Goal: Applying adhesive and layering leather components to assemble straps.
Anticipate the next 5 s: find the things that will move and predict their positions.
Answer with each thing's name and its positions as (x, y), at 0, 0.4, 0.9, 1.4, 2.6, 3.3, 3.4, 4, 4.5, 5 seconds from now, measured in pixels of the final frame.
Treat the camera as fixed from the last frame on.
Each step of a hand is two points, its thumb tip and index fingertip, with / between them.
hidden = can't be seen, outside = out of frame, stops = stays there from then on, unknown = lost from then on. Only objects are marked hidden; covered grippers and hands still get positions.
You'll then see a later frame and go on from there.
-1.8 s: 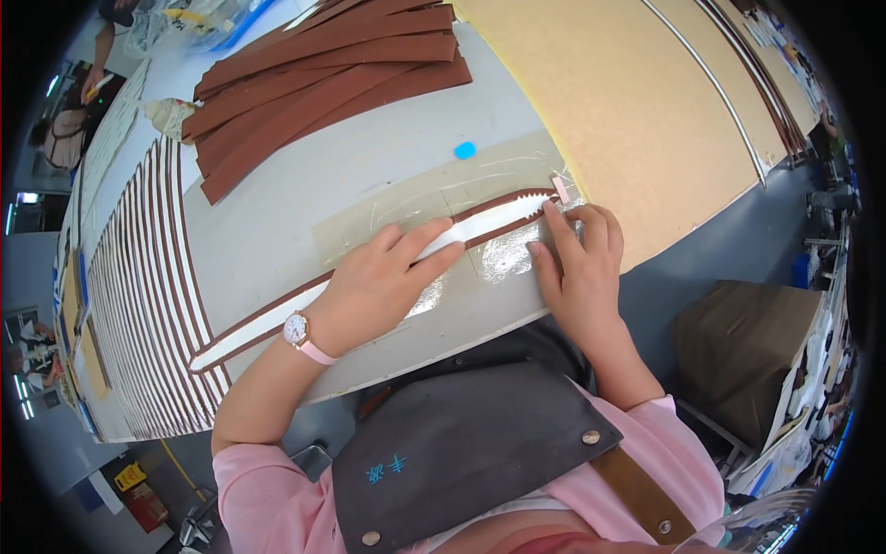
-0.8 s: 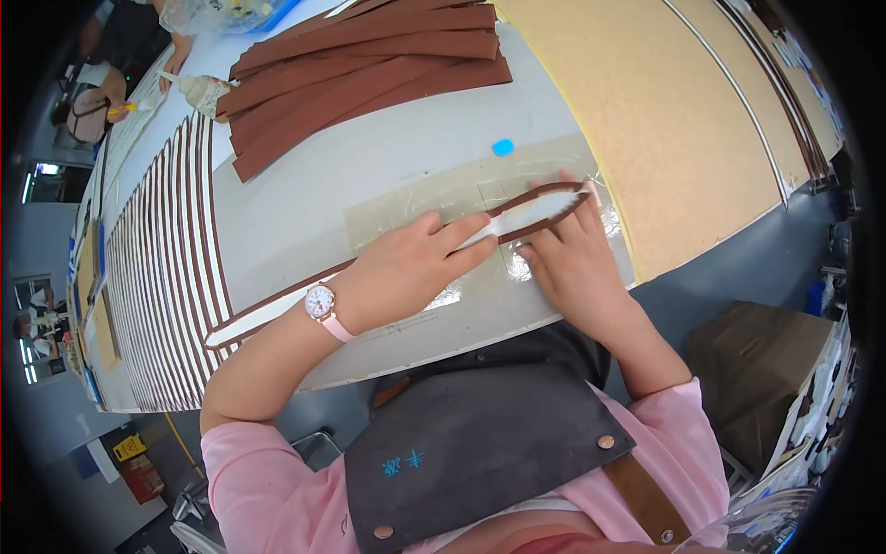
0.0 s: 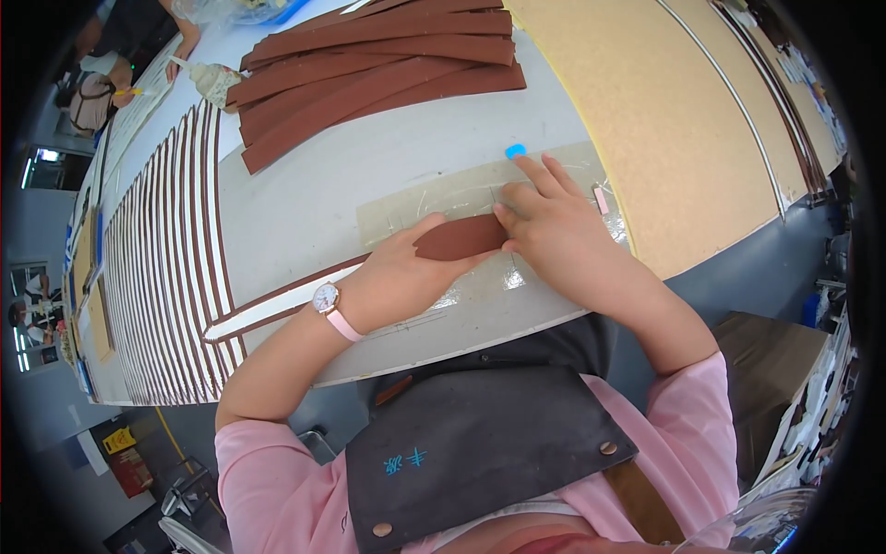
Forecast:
brown leather strap with white lining: (349, 271) (332, 279) (343, 274) (345, 276) (332, 279) (413, 241) (402, 248) (318, 304) (348, 283) (341, 268)
left hand: (448, 268)/(489, 254) (456, 274)/(463, 224) (454, 267)/(490, 235) (453, 267)/(489, 238) (434, 275)/(443, 248) (411, 264)/(409, 239) (416, 259)/(410, 230) (415, 281)/(433, 260) (437, 271)/(462, 242) (427, 271)/(441, 218)
right hand: (510, 247)/(498, 209) (514, 243)/(506, 209) (514, 242)/(506, 206) (523, 272)/(505, 233) (462, 311)/(462, 254) (447, 267)/(463, 215) (449, 262)/(462, 210) (460, 251)/(466, 255) (521, 217)/(507, 263) (534, 185)/(520, 248)

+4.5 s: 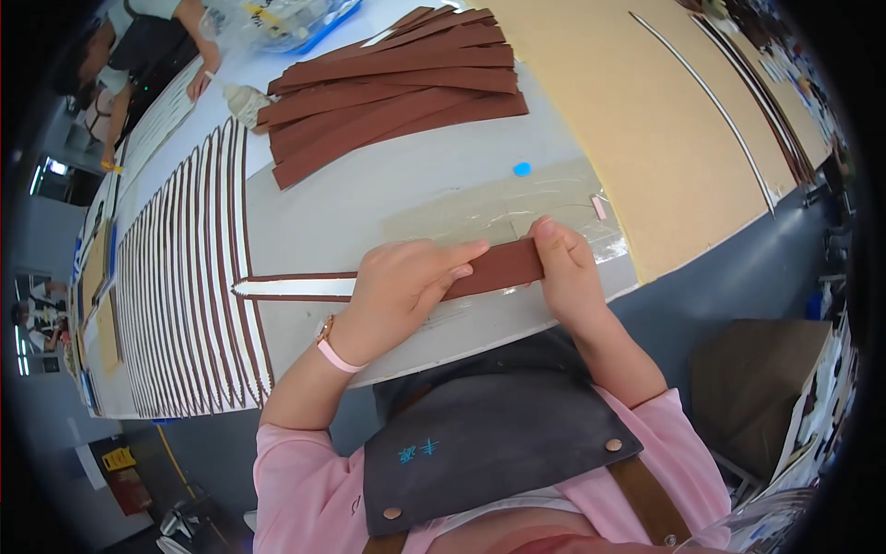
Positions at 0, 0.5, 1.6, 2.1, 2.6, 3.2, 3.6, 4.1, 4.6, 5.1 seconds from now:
brown leather strap with white lining: (377, 284) (370, 271) (355, 284) (352, 284) stops
small blue putty lump: (522, 169) (522, 169) (522, 169) (522, 169) (522, 169) (434, 233) (436, 241) (449, 241) (443, 276) (478, 215)
left hand: (458, 272)/(479, 245) (448, 273)/(461, 223) (450, 281)/(466, 241) (430, 284)/(447, 250) (423, 281)/(428, 269) (423, 284)/(435, 265) (427, 279)/(432, 268) (426, 279)/(428, 272) stops
right hand: (528, 221)/(518, 265) (538, 194)/(529, 252) (530, 269)/(521, 243) (525, 268)/(513, 245) (537, 191)/(532, 169) (449, 238)/(452, 230) (450, 246)/(452, 239) (458, 253)/(460, 244) (459, 279)/(456, 269) (486, 219)/(484, 210)

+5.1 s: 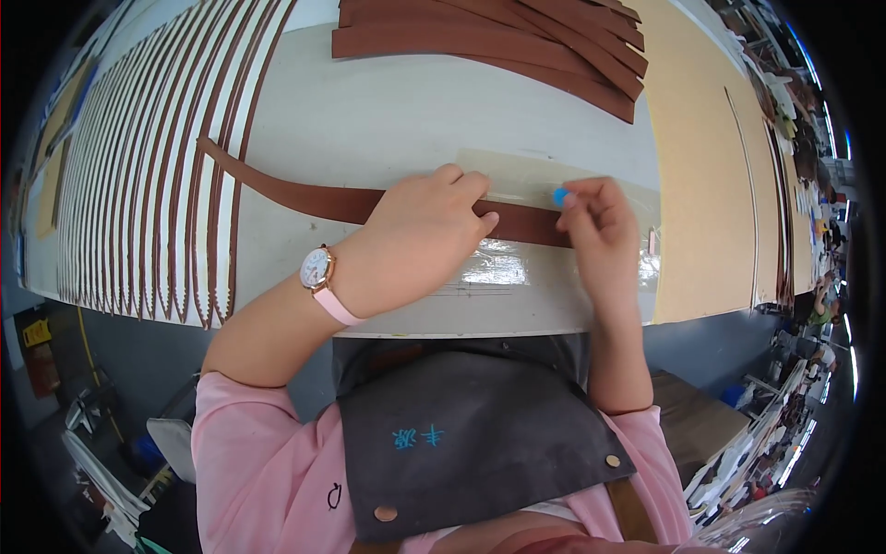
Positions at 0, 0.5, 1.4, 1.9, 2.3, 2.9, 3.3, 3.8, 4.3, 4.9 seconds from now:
brown leather strap with white lining: (371, 206) (480, 185) (479, 215) (458, 223) (467, 215) (465, 221) (484, 220) (492, 221) (497, 220) (501, 218)
small blue putty lump: (561, 197) (603, 159) stops
left hand: (478, 234)/(474, 225) (545, 223)/(633, 118) (273, 193)/(293, 152) (230, 187)/(241, 154) (222, 189)/(210, 155) (230, 209)/(218, 176) (250, 200)/(243, 165) (531, 245)/(562, 239) stops
right hand: (562, 203)/(562, 193) (587, 225)/(607, 163) (559, 263)/(596, 225) (553, 277)/(585, 241) (559, 278)/(593, 244) (571, 278)/(595, 246) stops

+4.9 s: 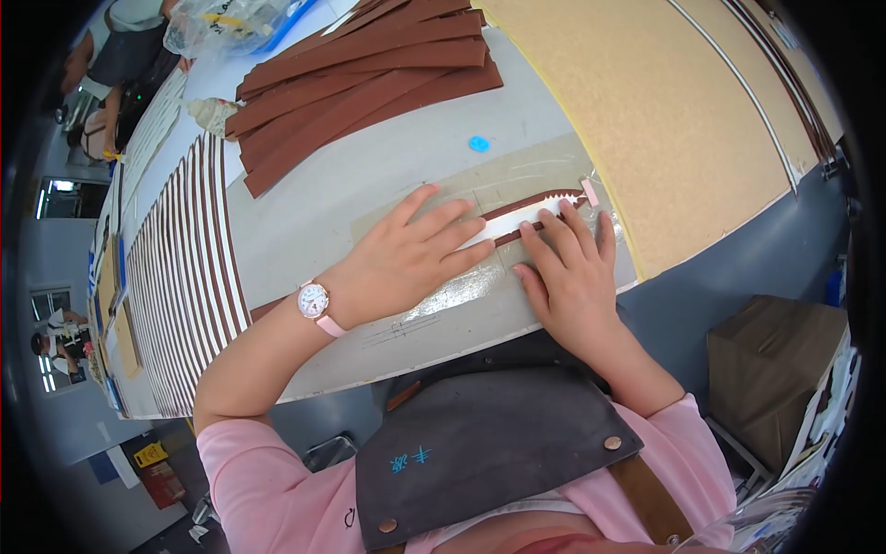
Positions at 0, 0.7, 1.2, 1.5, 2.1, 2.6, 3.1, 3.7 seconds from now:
brown leather strap with white lining: (413, 253) (412, 256) (397, 261) (372, 273) (374, 268) (363, 278) (359, 279) (356, 283)
left hand: (446, 262)/(488, 244) (446, 263)/(486, 240) (443, 268)/(484, 246) (455, 276)/(492, 253) (406, 270)/(404, 227) (444, 273)/(473, 236) (441, 267)/(475, 243) (438, 271)/(466, 246)
right hand: (524, 268)/(528, 227) (548, 249)/(553, 215) (512, 238)/(504, 212) (507, 245)/(494, 215) (510, 236)/(513, 237) (509, 243)/(509, 241) (518, 239)/(492, 207) (522, 264)/(488, 241)

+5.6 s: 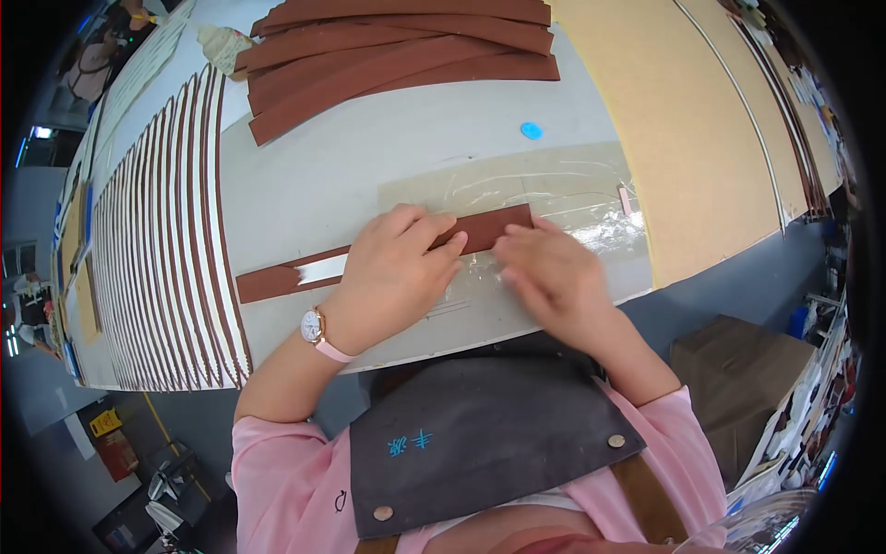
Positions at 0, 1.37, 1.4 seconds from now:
left hand: (449, 263)/(462, 239) (454, 246)/(471, 228) (454, 245)/(470, 228)
right hand: (511, 274)/(505, 237) (519, 238)/(505, 282) (518, 240)/(505, 285)

